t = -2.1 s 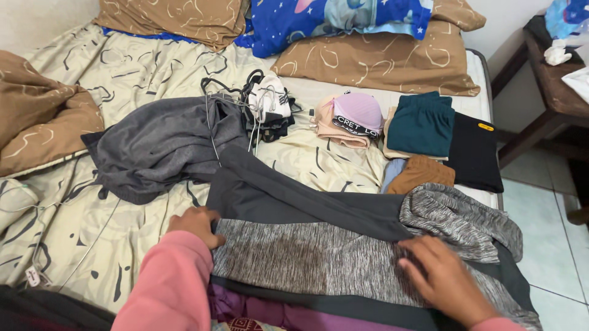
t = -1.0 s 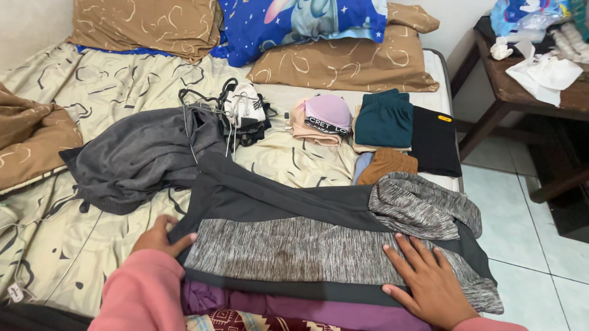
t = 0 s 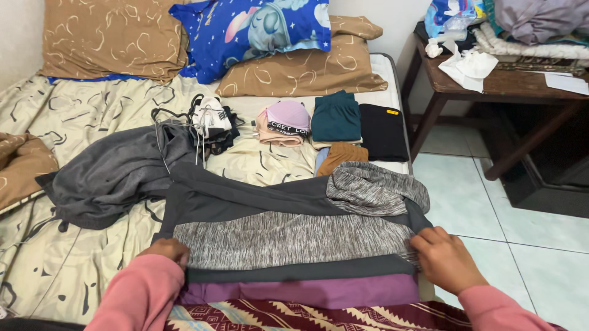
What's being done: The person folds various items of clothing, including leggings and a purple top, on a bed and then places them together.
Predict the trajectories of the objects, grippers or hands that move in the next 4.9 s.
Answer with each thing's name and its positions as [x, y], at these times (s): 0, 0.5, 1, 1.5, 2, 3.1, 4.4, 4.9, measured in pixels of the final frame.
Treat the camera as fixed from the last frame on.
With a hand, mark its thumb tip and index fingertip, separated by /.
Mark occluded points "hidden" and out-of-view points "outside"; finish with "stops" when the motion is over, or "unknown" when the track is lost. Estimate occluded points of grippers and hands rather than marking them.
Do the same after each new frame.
left hand: [179, 266]/[180, 263] [157, 278]/[152, 272] [219, 235]/[213, 229] [230, 232]/[215, 216] [276, 227]/[267, 193] [247, 213]/[252, 196] [212, 211]/[212, 206] [222, 241]/[199, 204]
right hand: [422, 254]/[411, 242] [420, 264]/[415, 252] [388, 253]/[388, 243] [346, 255]/[347, 220] [341, 219]/[347, 207] [347, 215]/[344, 207] [306, 226]/[308, 217] [262, 225]/[265, 199]

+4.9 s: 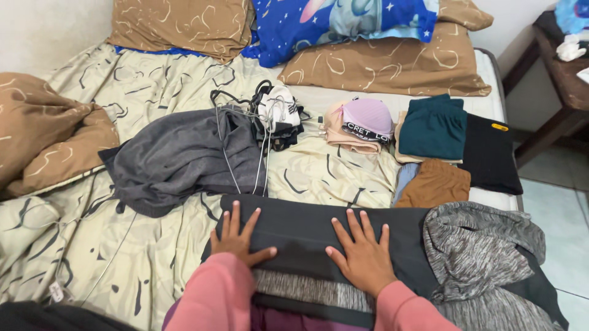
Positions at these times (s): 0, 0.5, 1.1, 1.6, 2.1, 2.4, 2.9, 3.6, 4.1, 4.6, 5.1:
grey two-tone long-sleeve top: [364, 265] [371, 262] [367, 269] [369, 263] [369, 262] [373, 262] [365, 262] [361, 257] [360, 258] [359, 258] [353, 256]
left hand: [276, 255]/[254, 207] [257, 225]/[235, 199] [225, 228]/[212, 226] [237, 226]/[219, 216] [239, 211]/[228, 200] [249, 213]/[256, 197] [242, 207]/[248, 190] [233, 198]/[234, 182] [240, 204]/[237, 180] [234, 205]/[237, 183] [243, 198]/[236, 178]
right hand: [328, 249]/[333, 216] [331, 247]/[337, 214] [253, 267]/[254, 246] [239, 243]/[242, 237] [336, 203]/[337, 197] [360, 215]/[360, 202] [361, 211]/[362, 204] [365, 194]/[368, 193] [336, 192]/[341, 189] [331, 194]/[333, 190] [330, 202]/[323, 189]

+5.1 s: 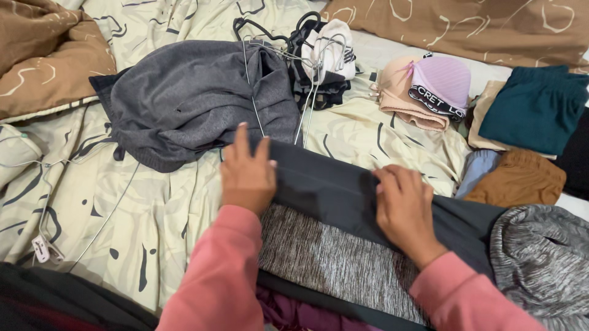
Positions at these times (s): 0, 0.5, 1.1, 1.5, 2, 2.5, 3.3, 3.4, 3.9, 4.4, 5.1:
grey two-tone long-sleeve top: [400, 259] [409, 263] [405, 261] [407, 261] [420, 267] [421, 268] [392, 249] [392, 249] [403, 245] [408, 247] [410, 245]
left hand: [271, 164]/[264, 138] [318, 219]/[298, 161] [426, 276]/[413, 220] [397, 276]/[391, 219] [398, 277]/[391, 222] [399, 281]/[390, 218] [370, 178]/[372, 165] [368, 181]/[372, 164] [358, 167]/[357, 166] [426, 196]/[420, 165] outside/[586, 320]
right hand: [381, 188]/[376, 172] [360, 219]/[369, 186] [542, 266]/[567, 233] [548, 260]/[545, 252] outside outside/[588, 286] [582, 238]/[572, 241] [580, 243]/[577, 241] outside outside outside/[585, 225]

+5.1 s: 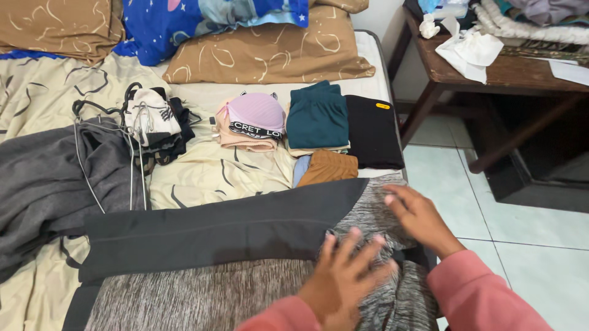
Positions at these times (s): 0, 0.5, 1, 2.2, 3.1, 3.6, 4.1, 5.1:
grey two-tone long-sleeve top: [258, 262] [261, 262] [260, 265] [260, 268] [252, 277] [254, 274] [254, 265] [257, 269]
left hand: [362, 310]/[386, 269] outside unknown
right hand: [388, 202]/[384, 190] [381, 231]/[375, 216] [392, 223]/[383, 222] [413, 237]/[398, 233] [360, 265]/[350, 251] [346, 269]/[341, 253] [342, 261]/[345, 255] [344, 259]/[346, 248]

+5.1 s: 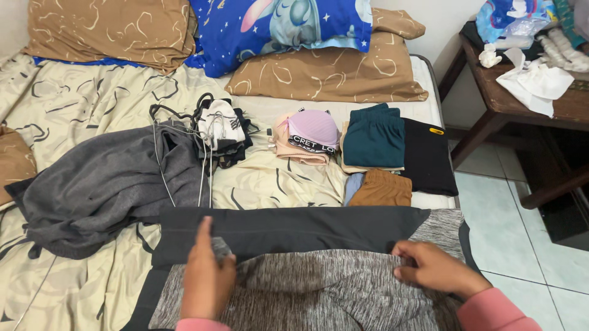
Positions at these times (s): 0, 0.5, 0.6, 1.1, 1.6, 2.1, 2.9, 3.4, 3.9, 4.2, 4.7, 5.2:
left hand: [231, 254]/[200, 217] [246, 293]/[248, 264] [243, 285]/[253, 264] [235, 290]/[263, 284] [211, 229]/[206, 207] [199, 233]/[191, 209] [178, 230]/[174, 209] [183, 237]/[181, 216] [167, 247]/[155, 215] [170, 246]/[151, 215] [215, 242]/[179, 216] [366, 322]/[357, 299]
right hand: [396, 272]/[398, 262] [401, 272]/[403, 259] [401, 271]/[405, 261] [413, 273]/[419, 270] [416, 265]/[420, 264] [429, 261]/[426, 258] [456, 245]/[455, 236] [449, 241]/[450, 237] [441, 239]/[440, 230] [438, 234]/[438, 226] [447, 227]/[443, 218] [446, 226]/[443, 219]

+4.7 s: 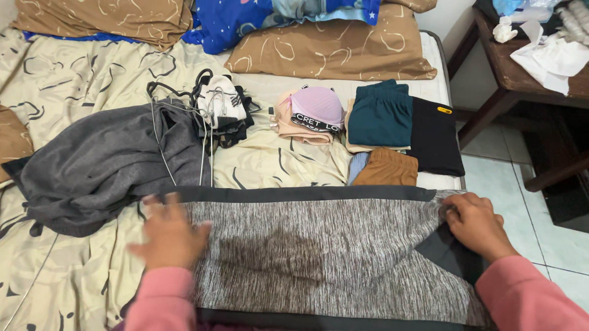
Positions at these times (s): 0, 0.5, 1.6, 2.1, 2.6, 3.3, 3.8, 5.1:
left hand: [213, 225]/[175, 198] [364, 306]/[356, 283] [357, 281]/[331, 230] [311, 244]/[274, 209] [360, 295]/[332, 232] [287, 245]/[264, 216] [291, 239]/[264, 208] [306, 254]/[292, 205]
right hand: [449, 213]/[445, 204] [448, 212]/[445, 205] [357, 254]/[363, 219] [406, 226]/[431, 206] [412, 214]/[437, 200] [340, 271]/[360, 228] [315, 269]/[325, 228] [315, 262]/[326, 227]

